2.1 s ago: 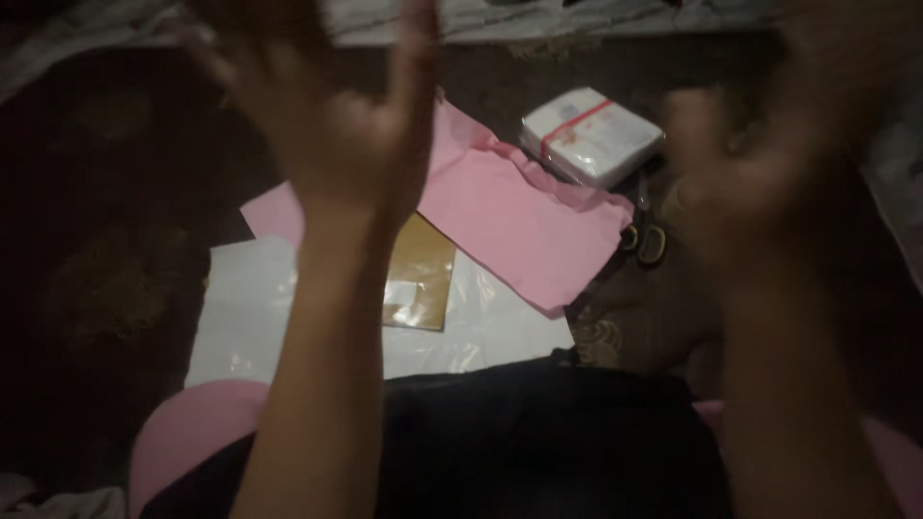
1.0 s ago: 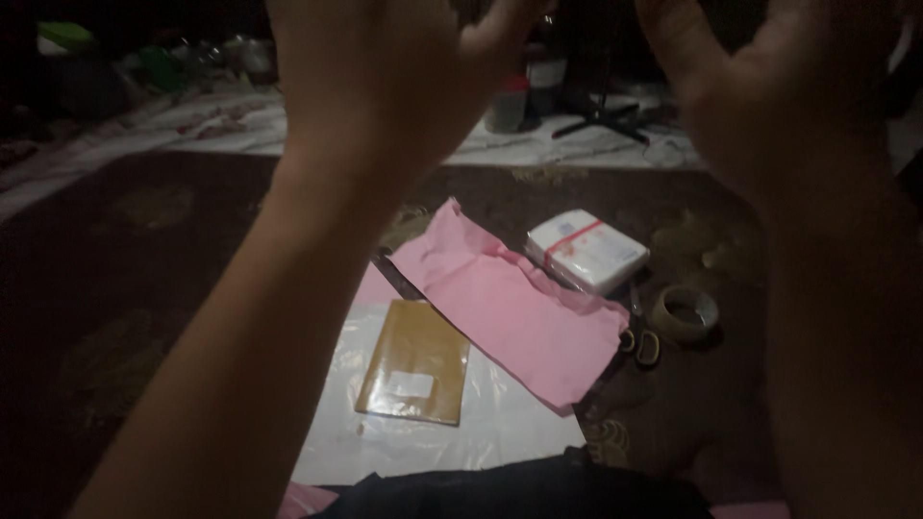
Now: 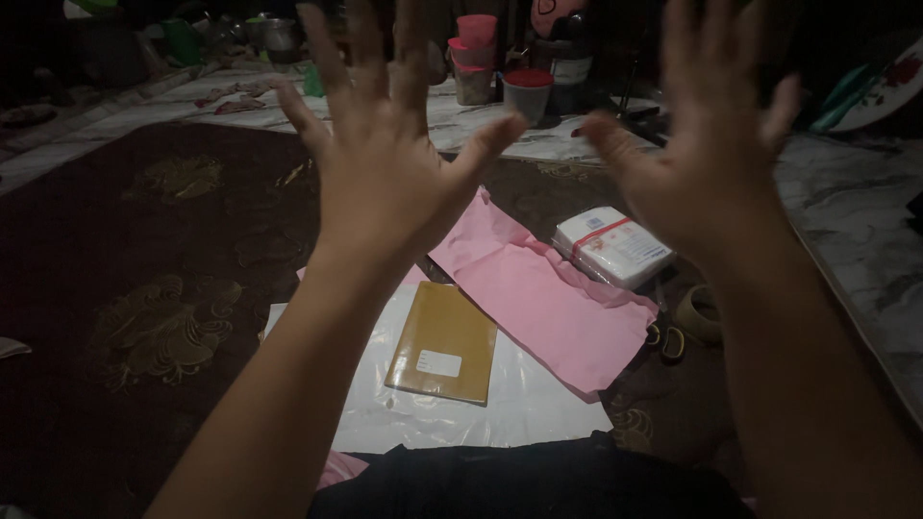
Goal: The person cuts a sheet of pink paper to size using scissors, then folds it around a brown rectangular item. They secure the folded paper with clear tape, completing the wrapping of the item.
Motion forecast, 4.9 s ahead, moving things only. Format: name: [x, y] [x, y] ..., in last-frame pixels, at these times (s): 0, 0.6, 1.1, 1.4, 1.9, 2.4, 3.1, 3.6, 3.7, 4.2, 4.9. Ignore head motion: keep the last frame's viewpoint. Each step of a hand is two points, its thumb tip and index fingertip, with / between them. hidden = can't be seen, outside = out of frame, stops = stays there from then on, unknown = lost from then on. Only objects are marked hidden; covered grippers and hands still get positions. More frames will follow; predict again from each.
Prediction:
brown notebook with white label: [446, 342] [446, 342] [446, 342] [446, 342] [442, 332] [406, 201] [571, 165] [647, 174] [638, 185] [523, 251] [514, 293]
long crumpled pink paper sheet: [541, 296] [541, 296] [541, 296] [541, 296] [541, 296] [541, 296] [541, 296] [535, 294] [534, 293] [506, 359] [519, 392]
left hand: [518, 132]/[412, 1] [496, 157]/[402, 51] [428, 219]/[361, 155] [421, 256]/[360, 219] [436, 343]/[407, 316] [369, 179]/[378, 169] [479, 227]/[488, 223] [553, 363]/[549, 339] [546, 374]/[542, 345] [467, 398]/[467, 378] [466, 362]/[469, 344]
right hand: [588, 129]/[677, 11] [559, 154]/[632, 48] [506, 227]/[548, 166] [481, 233]/[518, 178] [446, 253]/[474, 198] [461, 187]/[461, 180] [624, 191]/[611, 181] [699, 196]/[684, 188] [685, 209]/[672, 199] [562, 270]/[558, 266] [544, 301]/[539, 293]

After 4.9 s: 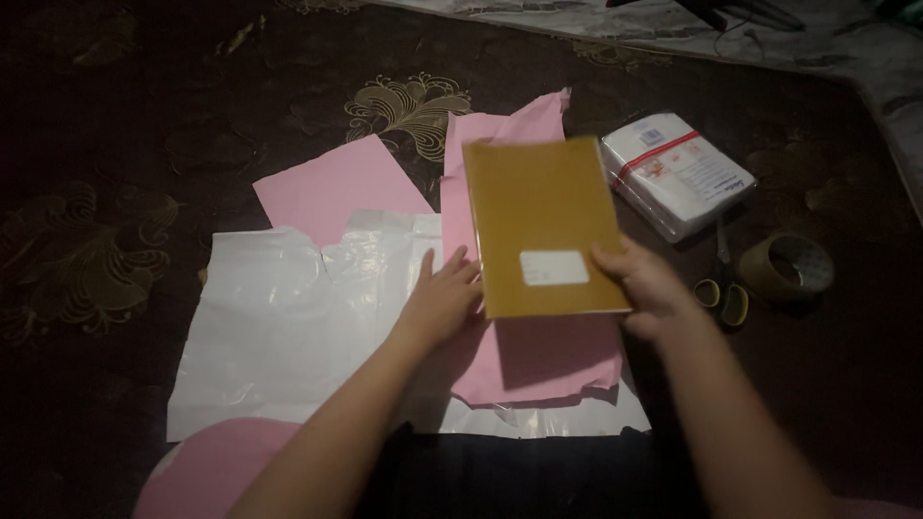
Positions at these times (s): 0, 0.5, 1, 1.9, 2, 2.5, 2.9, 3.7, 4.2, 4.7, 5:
brown notebook with white label: [545, 228] [580, 233] [655, 236] [554, 346] [544, 336] [544, 298] stops
long crumpled pink paper sheet: [537, 343] [465, 229] [459, 294] [441, 280] [440, 278] [439, 286] stops
black and yellow scissors: [721, 280] [721, 280] [721, 280] [721, 280] [721, 280] [721, 280] [721, 280] [721, 280] [725, 281] [763, 252] [822, 251]
left hand: [478, 313]/[481, 289] [526, 329]/[538, 299] [555, 356]/[534, 319] [482, 264]/[483, 263] [479, 257]/[480, 256] [510, 260]/[504, 229] [523, 284]/[521, 251] [526, 320]/[509, 268] [670, 332]/[676, 286] [760, 252]/[751, 241] [662, 283]/[662, 263]
right hand: [593, 246]/[581, 231] [640, 248]/[627, 228] [715, 272]/[684, 260] [600, 345]/[596, 328] [592, 343]/[593, 326] [550, 305]/[583, 258] [532, 297]/[555, 257] [620, 279]/[620, 273] [700, 299]/[727, 288] [752, 292]/[753, 263] [836, 278]/[806, 281]

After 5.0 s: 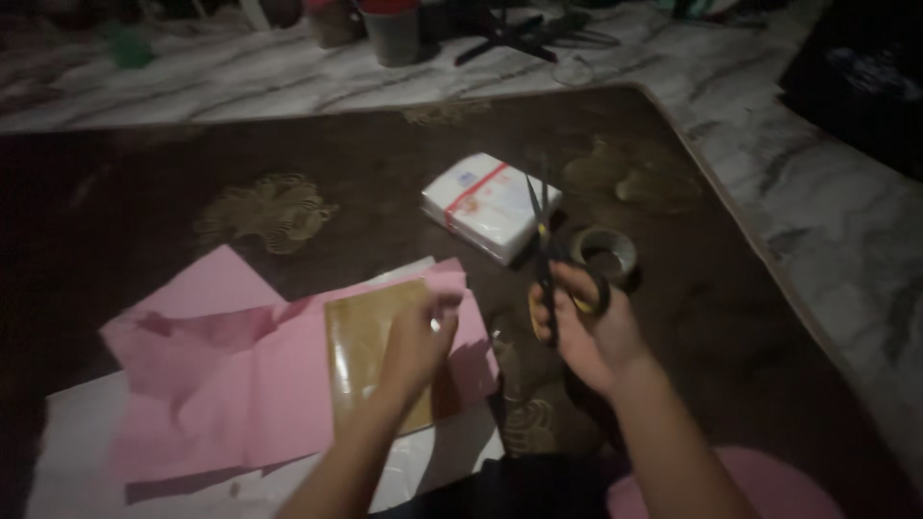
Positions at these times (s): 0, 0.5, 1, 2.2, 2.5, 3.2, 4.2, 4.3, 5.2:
long crumpled pink paper sheet: [296, 378] [296, 378] [296, 367] [327, 360] [309, 358] [414, 356] [423, 354] [421, 355] [425, 339]
black and yellow scissors: [548, 252] [514, 358] [507, 353] [402, 330] [402, 329] [523, 261] [452, 274] [454, 275] [405, 314]
left hand: [459, 313]/[461, 293] [463, 372]/[454, 355] [438, 428]/[428, 410] [199, 391]/[155, 379] [169, 372]/[178, 369] [397, 376]/[397, 359] [502, 425]/[490, 383] [497, 461]/[502, 441] [400, 421]/[403, 413]
right hand: [564, 271]/[548, 280] [511, 384]/[533, 381] [506, 381]/[526, 369] [395, 376]/[437, 331] [393, 365]/[437, 330] [495, 261]/[546, 250] [455, 299]/[466, 272] [456, 299]/[470, 272] [414, 350]/[422, 319]

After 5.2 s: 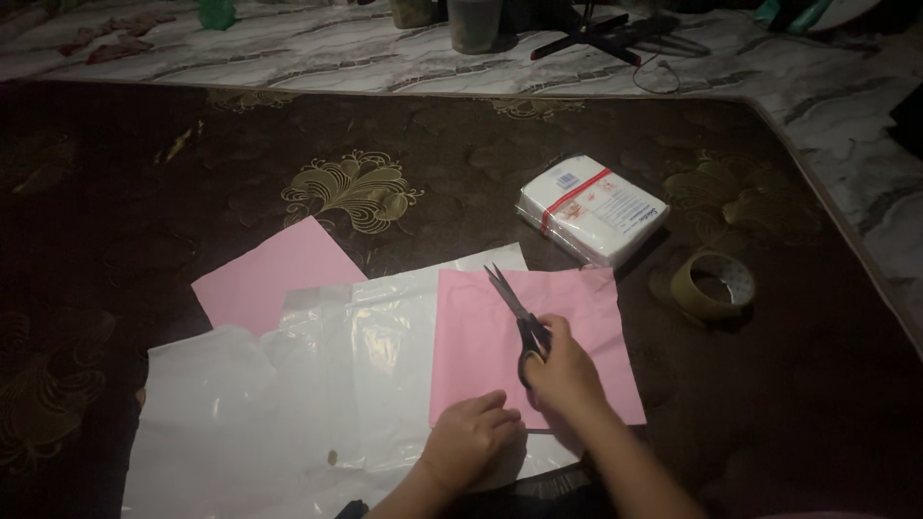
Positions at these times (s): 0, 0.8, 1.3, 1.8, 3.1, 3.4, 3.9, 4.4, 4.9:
black and yellow scissors: [526, 323] [667, 410] [650, 464] [666, 459] [655, 468] [657, 463] [661, 458] [666, 453] [662, 440]
left hand: [512, 433]/[517, 426] [607, 408]/[610, 369] [626, 394]/[634, 376] [636, 399]/[645, 387] [635, 407]/[638, 393] [635, 408]/[638, 396] [638, 407]/[639, 394] stops
right hand: [527, 360]/[532, 328] [668, 438]/[668, 445] [661, 505]/[678, 498] [661, 502]/[695, 492] [675, 511]/[679, 497] [684, 499]/[685, 498] [667, 501]/[697, 488] [668, 500]/[701, 492] [661, 482]/[686, 476]

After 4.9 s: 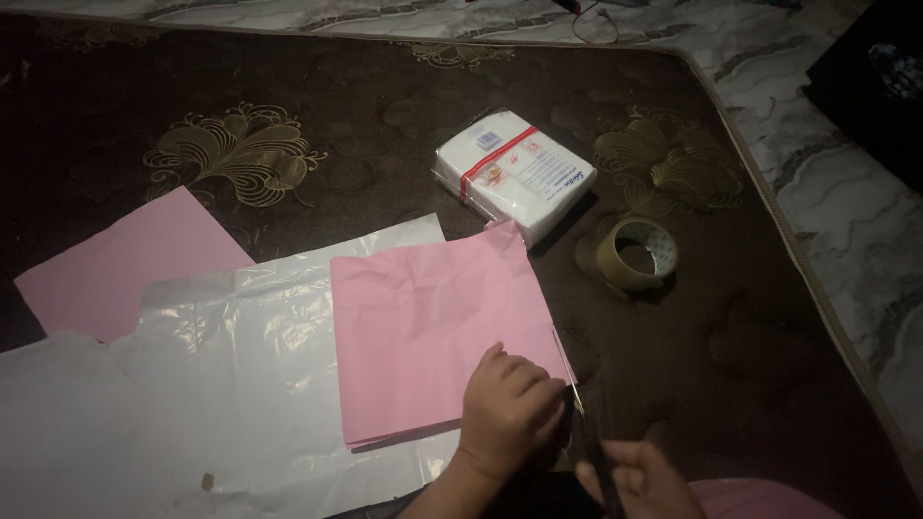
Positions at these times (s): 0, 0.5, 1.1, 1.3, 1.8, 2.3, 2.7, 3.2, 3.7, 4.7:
long crumpled pink paper sheet: [443, 333] [442, 336] [446, 339] [447, 339] [442, 297] [436, 294] [442, 329] [436, 326] [453, 338] [453, 338]
black and yellow scissors: [583, 421] [580, 417] [580, 412] [579, 411] [575, 417] [566, 410] [568, 393] [566, 398] [558, 377] [596, 301]
left hand: [558, 396]/[557, 385] [561, 396]/[560, 389] [564, 401]/[563, 391] [564, 403]/[562, 393] [571, 350]/[580, 345] [584, 334]/[591, 322] [518, 283]/[514, 254] [543, 296]/[557, 284] [501, 303]/[469, 255] [551, 340]/[533, 285]
right hand: [578, 466]/[604, 455] [573, 453]/[597, 451] [568, 437]/[592, 438] [567, 435]/[588, 434] [555, 428]/[581, 426] [554, 424]/[574, 417] [549, 398]/[567, 403] [548, 412]/[569, 405] [544, 401]/[567, 398] [603, 327]/[611, 311]

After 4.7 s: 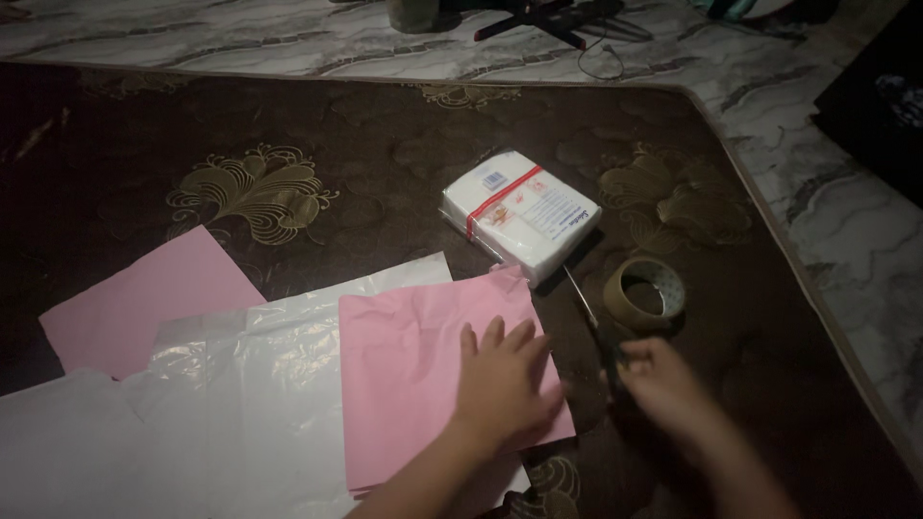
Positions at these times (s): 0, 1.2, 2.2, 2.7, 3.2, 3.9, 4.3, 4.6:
long crumpled pink paper sheet: [444, 378] [444, 378] [444, 378] [454, 388] [460, 376] [474, 386] [487, 374] [427, 299]
black and yellow scissors: [603, 346] [579, 340] [574, 355] stops
left hand: [555, 389]/[537, 330] [487, 398]/[471, 353] [470, 388]/[468, 362] [376, 396]/[345, 360] [413, 395]/[391, 350] [416, 395]/[387, 352] [398, 382]/[378, 355] [436, 400]/[421, 342]
right hand: [612, 372]/[622, 354] [560, 369]/[555, 365] [576, 369]/[572, 360] [536, 364]/[547, 373] [374, 373]/[363, 350] [435, 354]/[448, 314] [409, 370]/[427, 341] [437, 318]/[438, 308]

